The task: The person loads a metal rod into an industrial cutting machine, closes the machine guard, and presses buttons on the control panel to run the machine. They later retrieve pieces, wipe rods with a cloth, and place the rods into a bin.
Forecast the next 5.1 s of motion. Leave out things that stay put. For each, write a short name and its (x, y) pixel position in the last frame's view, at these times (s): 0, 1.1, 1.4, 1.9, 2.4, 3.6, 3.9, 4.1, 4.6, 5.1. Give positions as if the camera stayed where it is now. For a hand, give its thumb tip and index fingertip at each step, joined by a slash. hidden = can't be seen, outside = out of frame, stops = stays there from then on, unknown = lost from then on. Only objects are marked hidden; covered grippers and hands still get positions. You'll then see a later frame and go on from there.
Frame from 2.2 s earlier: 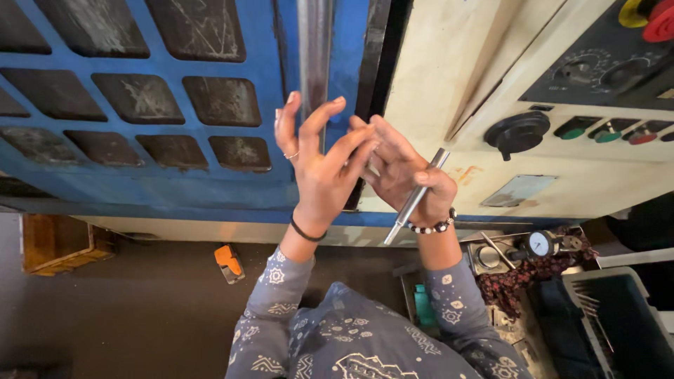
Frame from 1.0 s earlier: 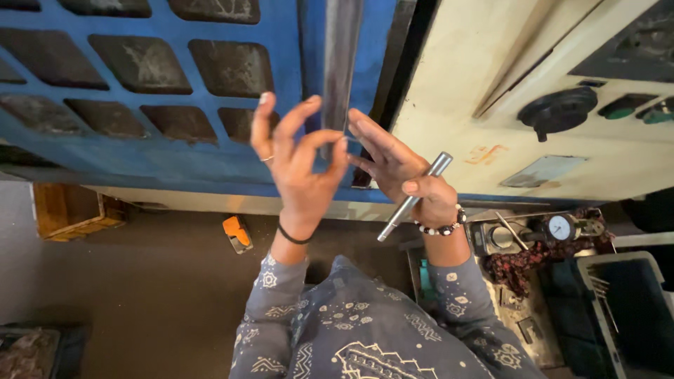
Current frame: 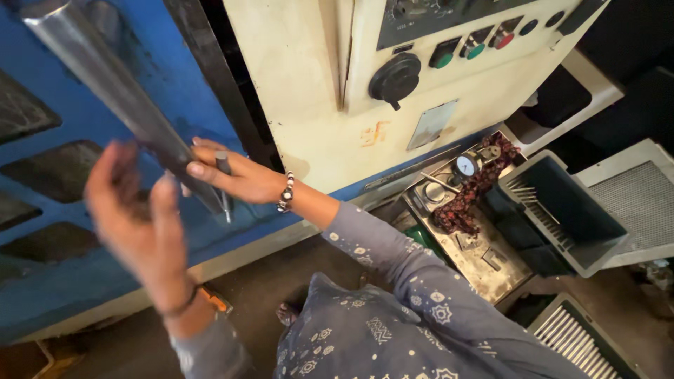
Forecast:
steel rod with narrow tip: (224, 184) (233, 190) (229, 192) (228, 195) (226, 196) stops
left hand: (167, 178)/(114, 151) (197, 127)/(165, 113) (192, 129)/(163, 119) (190, 132)/(161, 123) (187, 133)/(159, 125) (184, 137)/(155, 126) (184, 137)/(154, 126) (184, 137)/(151, 122) (185, 138)/(154, 125) (186, 138)/(156, 126)
right hand: (196, 170)/(179, 165) (208, 175)/(191, 143) (204, 179)/(185, 147) (203, 181)/(184, 147) (200, 182)/(181, 154) unknown

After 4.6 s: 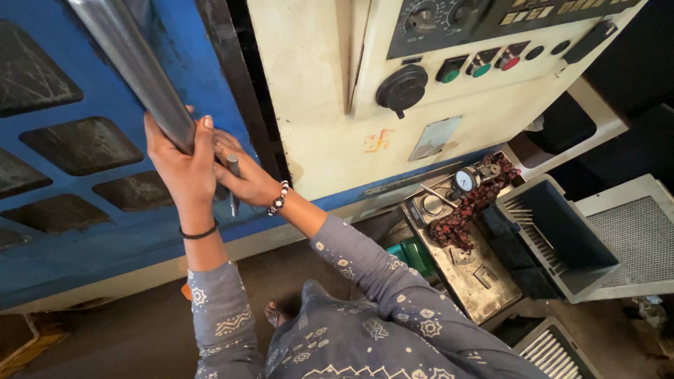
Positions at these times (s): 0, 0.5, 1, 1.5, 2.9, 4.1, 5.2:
left hand: (205, 121)/(178, 105) (206, 121)/(180, 107) (207, 119)/(182, 108) (206, 120)/(181, 107) (206, 122)/(181, 108) (204, 125)/(180, 113) (191, 122)/(169, 115)
right hand: (209, 169)/(195, 134) (210, 170)/(195, 138) (211, 169)/(197, 138) (211, 169)/(196, 139) (210, 172)/(197, 137) (209, 175)/(196, 137) (196, 174)/(187, 142)

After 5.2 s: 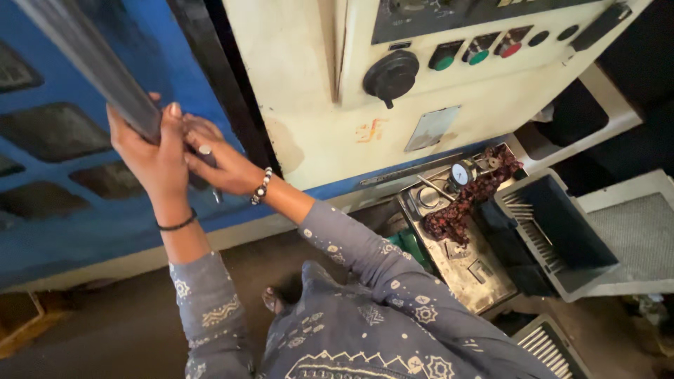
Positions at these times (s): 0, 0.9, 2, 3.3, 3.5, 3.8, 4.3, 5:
steel rod with narrow tip: (211, 173) (191, 158) (208, 165) (100, 88) (89, 84) (88, 89) (81, 88) (69, 85)
blue sliding guard door with window grid: (90, 142) (4, 137) outside outside outside outside outside outside
machined steel rod: hidden hidden hidden (109, 86) (105, 96) (96, 112) (106, 98) (105, 120)
left hand: (173, 107)/(149, 100) (119, 80)/(91, 83) outside outside outside outside outside outside
right hand: (183, 161)/(173, 128) (165, 159)/(145, 129) (206, 134)/(199, 147) (129, 62)/(103, 63) (123, 62)/(97, 79) (105, 67)/(91, 84) (79, 106)/(110, 77) (75, 129)/(96, 82)

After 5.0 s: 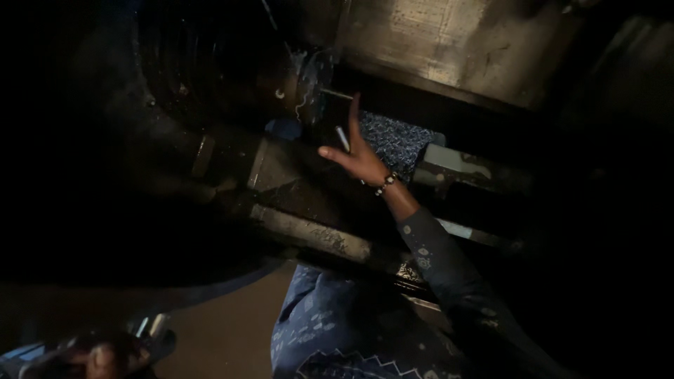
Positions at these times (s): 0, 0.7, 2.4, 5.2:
blue sliding guard door with window grid: (105, 305) (63, 203) hidden (393, 293)
machined steel rod: (349, 149) (351, 150) outside outside
left hand: (97, 310)/(58, 322) (102, 327)/(79, 342) unknown
right hand: (321, 152)/(360, 95) (324, 144)/(361, 91) outside outside

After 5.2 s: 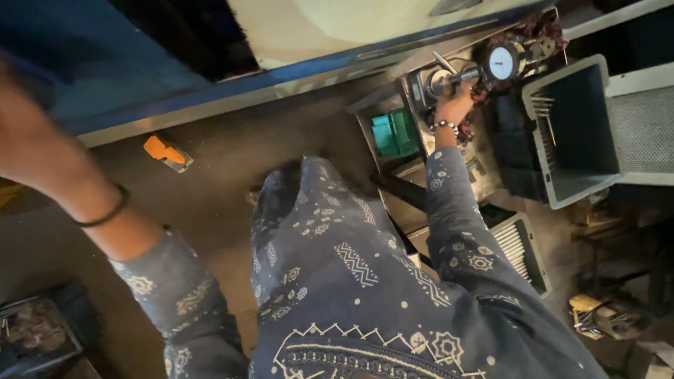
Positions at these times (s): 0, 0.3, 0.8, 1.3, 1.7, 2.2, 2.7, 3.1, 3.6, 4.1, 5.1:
blue sliding guard door with window grid: (100, 63) (14, 56) (14, 56) (14, 56) hidden hidden hidden hidden hidden hidden hidden
left hand: (13, 70)/outside (90, 198)/(55, 183) (135, 318)/(124, 315) outside outside outside outside outside outside outside outside
right hand: (445, 68)/(458, 63) (428, 74)/(471, 66) (123, 303)/(112, 296) outside outside outside outside outside outside outside outside

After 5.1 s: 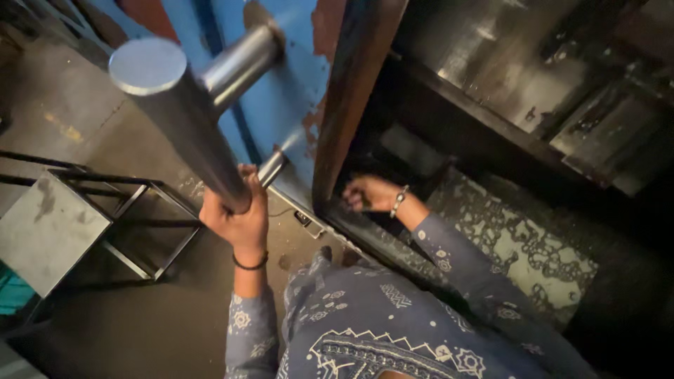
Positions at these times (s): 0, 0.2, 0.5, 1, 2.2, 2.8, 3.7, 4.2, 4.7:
rusty blue sliding guard door: (253, 79) (239, 74) (244, 85) (223, 84) (215, 81) (231, 83) hidden hidden (320, 211)
plain steel rod: (353, 198) (366, 184) (399, 133) hidden hidden hidden hidden hidden hidden
left hand: (253, 173)/(243, 173) (252, 176)/(240, 175) (250, 183)/(239, 180) (245, 192)/(232, 186) (240, 190)/(230, 187) (245, 189)/(237, 187) unknown
right hand: (345, 178)/(345, 183) (360, 183)/(358, 183) (404, 117)/(400, 125) (397, 56)/(382, 45) (356, 79)/(403, 60) (340, 79)/(381, 55) (481, 353)/(479, 346) outside outside

